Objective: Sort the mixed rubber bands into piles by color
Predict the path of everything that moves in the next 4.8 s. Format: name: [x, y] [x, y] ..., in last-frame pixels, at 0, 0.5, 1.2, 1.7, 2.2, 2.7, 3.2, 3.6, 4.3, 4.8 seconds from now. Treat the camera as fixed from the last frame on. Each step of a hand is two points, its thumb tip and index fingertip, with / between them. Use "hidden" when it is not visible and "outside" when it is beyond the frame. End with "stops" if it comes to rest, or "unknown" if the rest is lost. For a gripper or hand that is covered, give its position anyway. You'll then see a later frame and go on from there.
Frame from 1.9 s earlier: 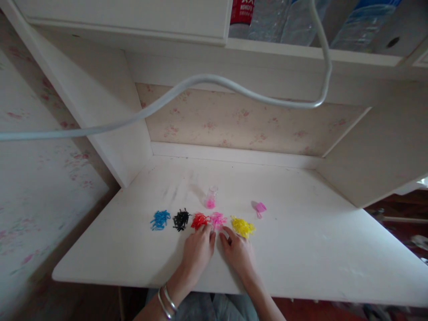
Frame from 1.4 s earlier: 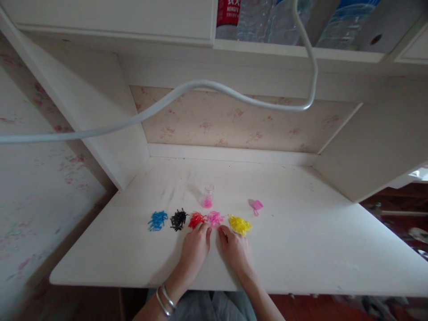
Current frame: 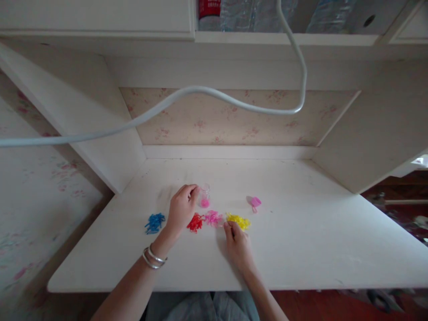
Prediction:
pink rubber band: [223, 224] [222, 224] [217, 196] [206, 185] hidden hidden hidden hidden hidden hidden
pink rubber band: hidden hidden hidden hidden hidden hidden [221, 217] [219, 202] hidden hidden
left hand: [198, 190]/[199, 190] [198, 188]/[200, 185] [196, 253]/[201, 250] [194, 254]/[200, 252] [195, 256]/[200, 254] [196, 256]/[201, 254] [195, 256]/[201, 255] [195, 256]/[200, 257] [195, 256]/[200, 255] [195, 249]/[200, 247]
right hand: [226, 224]/[223, 226] [226, 224]/[222, 227] [220, 196]/[219, 199] [208, 184]/[209, 184] [218, 203]/[217, 205] [227, 219]/[223, 214] [224, 217]/[225, 220] [224, 201]/[224, 204] [209, 186]/[209, 188] [222, 226]/[219, 222]

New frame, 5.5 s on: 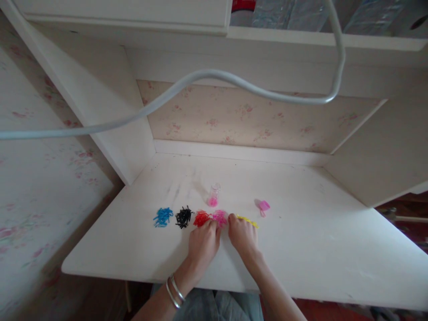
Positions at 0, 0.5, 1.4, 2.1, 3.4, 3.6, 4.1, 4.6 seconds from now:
pink rubber band: [228, 218] [225, 193] hidden hidden hidden hidden hidden hidden
pink rubber band: hidden hidden [209, 224] [214, 204] hidden hidden hidden hidden
pink rubber band: hidden hidden hidden hidden [226, 223] [227, 222] [220, 183] hidden
left hand: [218, 228]/[217, 230] [216, 227]/[218, 229] [207, 229]/[210, 230] [214, 205]/[214, 208] [211, 225]/[213, 225] [211, 237]/[214, 235] stops
right hand: [234, 222]/[232, 224] [227, 193]/[225, 196] [223, 193]/[222, 194] [219, 235]/[214, 224] [230, 224]/[224, 225] [232, 220]/[227, 221] [224, 183]/[222, 184] [221, 185]/[219, 186]

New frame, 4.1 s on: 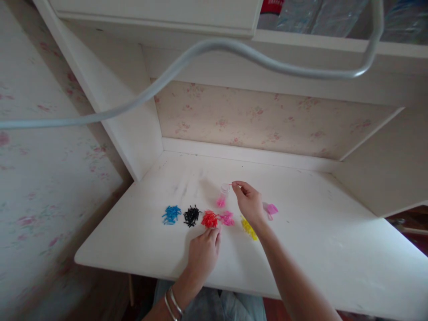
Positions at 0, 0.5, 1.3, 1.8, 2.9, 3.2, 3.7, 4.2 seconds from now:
pink rubber band: hidden hidden hidden hidden hidden hidden [235, 226] [235, 191]
left hand: [218, 235]/[221, 233] [217, 235]/[219, 235] [217, 233]/[219, 233] [220, 191]/[220, 192] [219, 223]/[222, 223] [219, 240]/[222, 238] [220, 241]/[222, 232] [219, 244]/[221, 239]
right hand: [235, 184]/[232, 185] [232, 186]/[228, 187] [238, 205]/[234, 205] [236, 231]/[232, 225] [238, 230]/[234, 231] [236, 230]/[233, 229] [239, 229]/[234, 230] [242, 194]/[239, 195]

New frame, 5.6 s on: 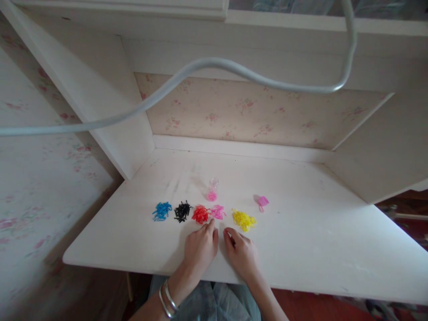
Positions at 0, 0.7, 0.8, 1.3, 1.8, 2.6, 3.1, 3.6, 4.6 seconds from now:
pink rubber band: hidden hidden hidden hidden hidden [209, 195] [214, 179] hidden hidden
pink rubber band: hidden hidden hidden hidden hidden hidden hidden [228, 225] [222, 186]
left hand: [215, 230]/[215, 220] [213, 217]/[215, 209] [213, 218]/[216, 211] [215, 227]/[215, 223] [216, 227]/[216, 229] [209, 196]/[209, 198] [213, 177]/[213, 178] [210, 184]/[210, 184] [217, 232]/[220, 225]
right hand: [227, 233]/[223, 232] [229, 234]/[223, 235] [229, 234]/[223, 235] [231, 231]/[225, 231] [230, 231]/[225, 229] [231, 230]/[226, 225] [231, 227]/[227, 226] [231, 227]/[227, 227] [227, 187]/[224, 186]

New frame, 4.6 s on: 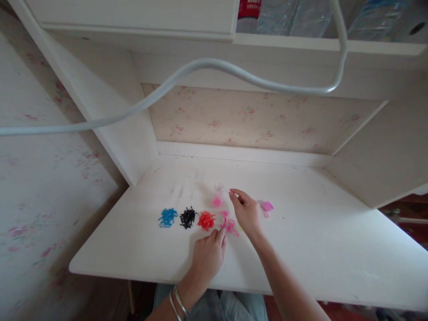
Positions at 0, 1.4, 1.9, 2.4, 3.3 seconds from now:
pink rubber band: hidden [221, 229] [217, 228] [215, 197] [219, 186]
left hand: [223, 239]/[226, 232] [218, 234]/[222, 233] [215, 231]/[219, 230] [214, 200]/[216, 200] [217, 185]/[219, 184]
right hand: [233, 193]/[230, 192] [240, 240]/[238, 233] [240, 240]/[235, 238] stops

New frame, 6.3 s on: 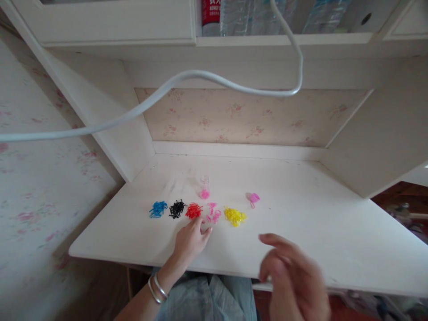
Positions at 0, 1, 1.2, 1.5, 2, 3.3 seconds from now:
pink rubber band: hidden [202, 208] [195, 192] [198, 175] [203, 177] hidden
left hand: [208, 228]/[204, 225] [199, 210]/[201, 209] [193, 194]/[195, 196] [195, 175]/[197, 177] [201, 174]/[204, 176] [202, 225]/[207, 223]
right hand: [254, 255]/[253, 241] [220, 223]/[218, 224] [218, 223]/[217, 224] [219, 223]/[217, 222] [219, 222]/[217, 223] [224, 211]/[222, 215]

